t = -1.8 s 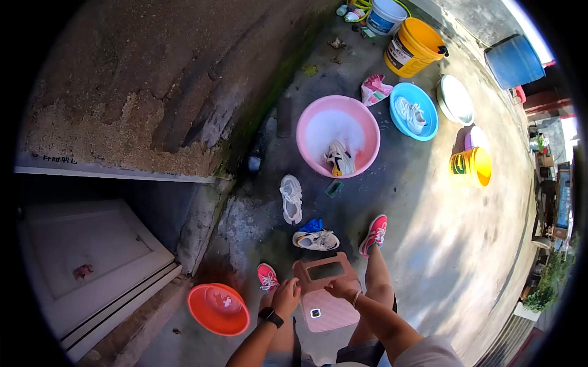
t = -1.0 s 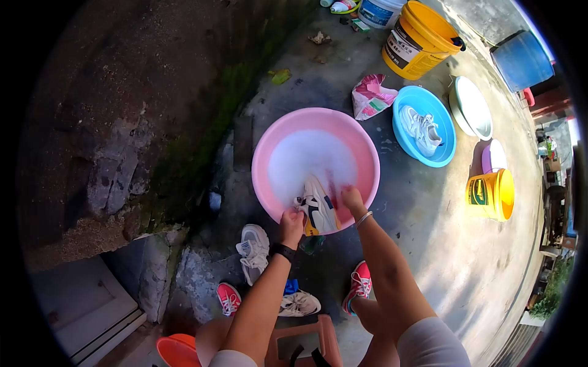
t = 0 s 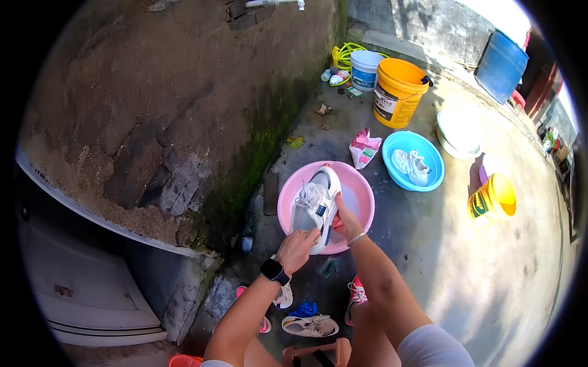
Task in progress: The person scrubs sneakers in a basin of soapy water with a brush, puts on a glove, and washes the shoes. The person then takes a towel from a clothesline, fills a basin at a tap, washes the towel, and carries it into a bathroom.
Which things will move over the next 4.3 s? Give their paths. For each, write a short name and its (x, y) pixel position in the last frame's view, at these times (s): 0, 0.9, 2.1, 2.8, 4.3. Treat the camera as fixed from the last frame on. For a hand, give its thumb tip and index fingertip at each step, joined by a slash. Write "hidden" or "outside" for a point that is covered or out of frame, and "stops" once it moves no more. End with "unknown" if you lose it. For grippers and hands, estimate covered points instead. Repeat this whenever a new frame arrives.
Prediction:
white sneaker with navy and yellow trim: (315, 207) (298, 231) (296, 231) (302, 228) (302, 228)
red scrubbing brush: (337, 221) (339, 214) (304, 212) (333, 217) (333, 217)
small green soap dish: (328, 267) (328, 267) (328, 267) (328, 267) (388, 254)
left hand: (314, 243)/(313, 237) (292, 220)/(297, 221) (290, 214)/(298, 214) (295, 213)/(301, 212) (295, 213)/(302, 213)
right hand: (335, 196)/(326, 204) (338, 217)/(344, 220) (309, 225)/(309, 217) (336, 227)/(336, 219) (393, 259)/(395, 244)

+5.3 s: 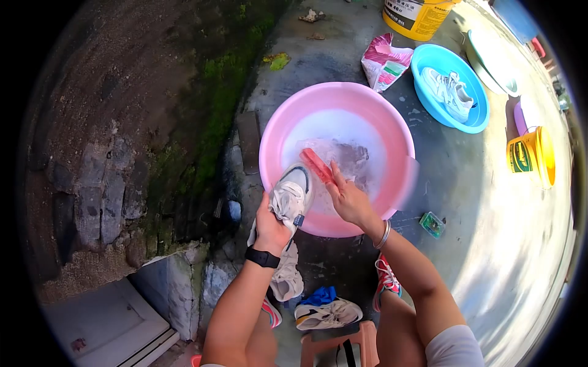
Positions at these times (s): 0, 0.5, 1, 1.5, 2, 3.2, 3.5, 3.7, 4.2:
white sneaker with navy and yellow trim: (287, 204) (288, 203) (275, 196) (296, 202) (286, 194) (289, 200) (295, 204) stops
red scrubbing brush: (319, 168) (327, 159) (365, 160) (316, 178) (304, 198) (306, 180) (316, 174) (298, 188) (329, 177)
left hand: (264, 189)/(288, 182) (290, 190)/(303, 183) (284, 191)/(290, 186) (282, 188)/(306, 182) (271, 181)/(299, 174) (285, 182)/(295, 181) (294, 188)/(301, 183) (282, 184)/(292, 182) (276, 182)/(290, 179)
right hand: (331, 186)/(332, 166) (330, 174)/(329, 158) (357, 176)/(361, 164) (327, 198)/(326, 183) (318, 224)/(314, 206) (320, 202)/(317, 185) (328, 192)/(326, 177) (313, 213)/(310, 199) (338, 199)/(335, 187)

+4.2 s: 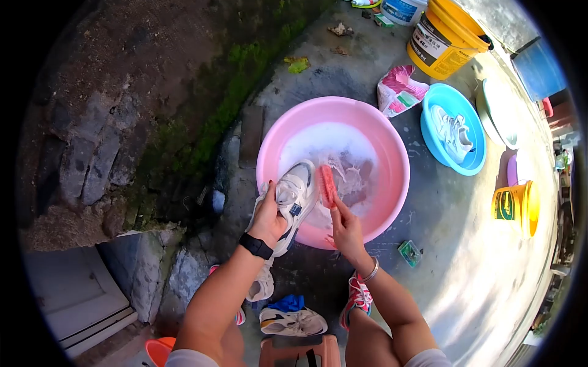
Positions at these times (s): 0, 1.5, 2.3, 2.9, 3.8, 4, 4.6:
red scrubbing brush: (328, 188) (341, 189) (311, 185) (305, 207) (358, 184) (326, 183) (314, 188)
left hand: (273, 181)/(288, 182) (267, 180)/(287, 180) (289, 199)/(292, 190) (292, 204)/(295, 195) (290, 203)/(291, 190) (291, 203)/(287, 190) (299, 208)/(300, 191)
right hand: (332, 210)/(330, 199) (340, 199)/(354, 198) (312, 214)/(315, 194) (309, 230)/(310, 211) (349, 206)/(349, 184) (328, 205)/(324, 197) (322, 203)/(310, 209)

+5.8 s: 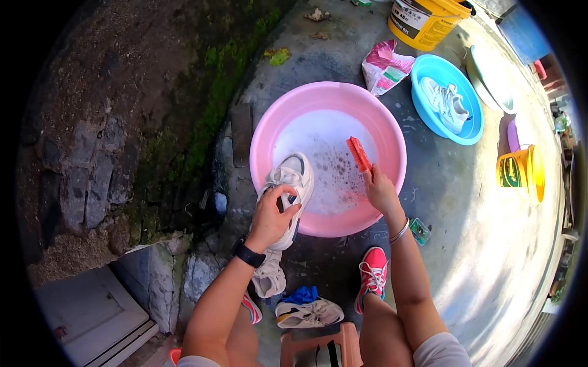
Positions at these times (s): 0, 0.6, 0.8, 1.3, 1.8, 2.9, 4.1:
white sneaker with navy and yellow trim: (288, 197) (302, 253) (309, 290) (329, 258) (325, 276) stops
red scrubbing brush: (361, 159) (354, 187) (354, 198) (356, 218) (346, 223) (344, 223) (338, 202)
left hand: (300, 206)/(294, 195) (290, 279)/(285, 280) (300, 308)/(302, 308) (338, 278)/(340, 272) (264, 297)/(260, 283) (223, 323)/(208, 340) (295, 300)/(295, 302)
right hand: (365, 169)/(370, 164) (366, 204)/(367, 190) (366, 215)/(366, 203) (367, 232)/(361, 223) (356, 238)/(353, 228) (350, 240)/(353, 229) (345, 221)/(348, 203)

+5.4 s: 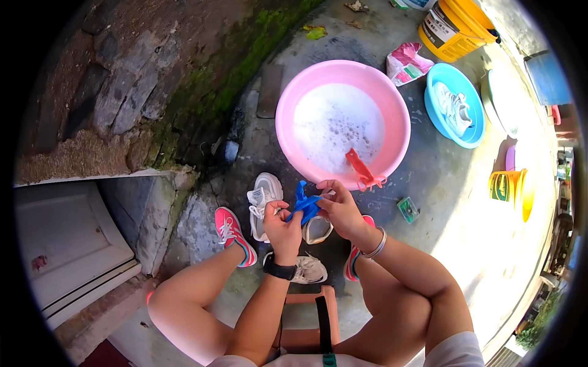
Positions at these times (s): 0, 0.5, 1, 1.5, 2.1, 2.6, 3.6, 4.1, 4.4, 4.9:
blue rubber glove: (304, 206) (305, 202) (323, 206) (364, 193) (382, 365) outside (442, 288) (330, 267) (292, 259) (308, 246)
left hand: (299, 212)/(289, 204) (303, 214)/(289, 205) (316, 221)/(307, 213) (333, 249)/(326, 236) (261, 288)/(250, 273) (277, 303)/(268, 287) (270, 314)/(259, 300) (333, 356)/(329, 344) (240, 255)/(232, 240) (298, 280)/(280, 266)
right hand: (317, 202)/(319, 189) (323, 210)/(325, 193) (333, 208)/(334, 191) (384, 186)/(364, 175) (372, 365)/(367, 359) outside (488, 285)/(476, 244) (357, 224)/(327, 227) (323, 257)/(306, 240) (307, 246)/(303, 236)

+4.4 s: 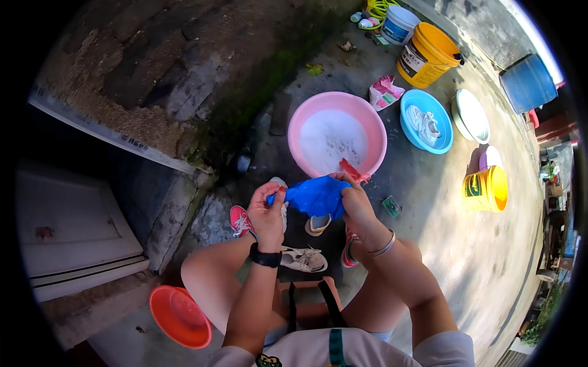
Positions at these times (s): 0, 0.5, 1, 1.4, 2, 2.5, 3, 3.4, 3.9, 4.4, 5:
blue rubber glove: (315, 196) (324, 186) (311, 196) (313, 198) (303, 199) (310, 192) (336, 202) (341, 215) (323, 218) (339, 231) (318, 211)
left hand: (283, 191)/(278, 183) (322, 201)/(311, 193) (292, 202)/(295, 195) (306, 203)/(304, 200) (302, 204)/(284, 196) (304, 197)/(293, 188) (323, 207)/(328, 194) (332, 230)/(331, 227) (296, 235)/(299, 230) (308, 243)/(310, 242) (295, 212)/(298, 207)
right hand: (335, 188)/(325, 179) (325, 184)/(322, 179) (316, 186)/(317, 185) (318, 187)/(316, 188) (325, 208)/(326, 203) (314, 204)/(326, 199) (332, 174)/(340, 170) (338, 196)/(344, 197) (353, 229)/(353, 226) (389, 240)/(372, 236) (346, 204)/(335, 195)

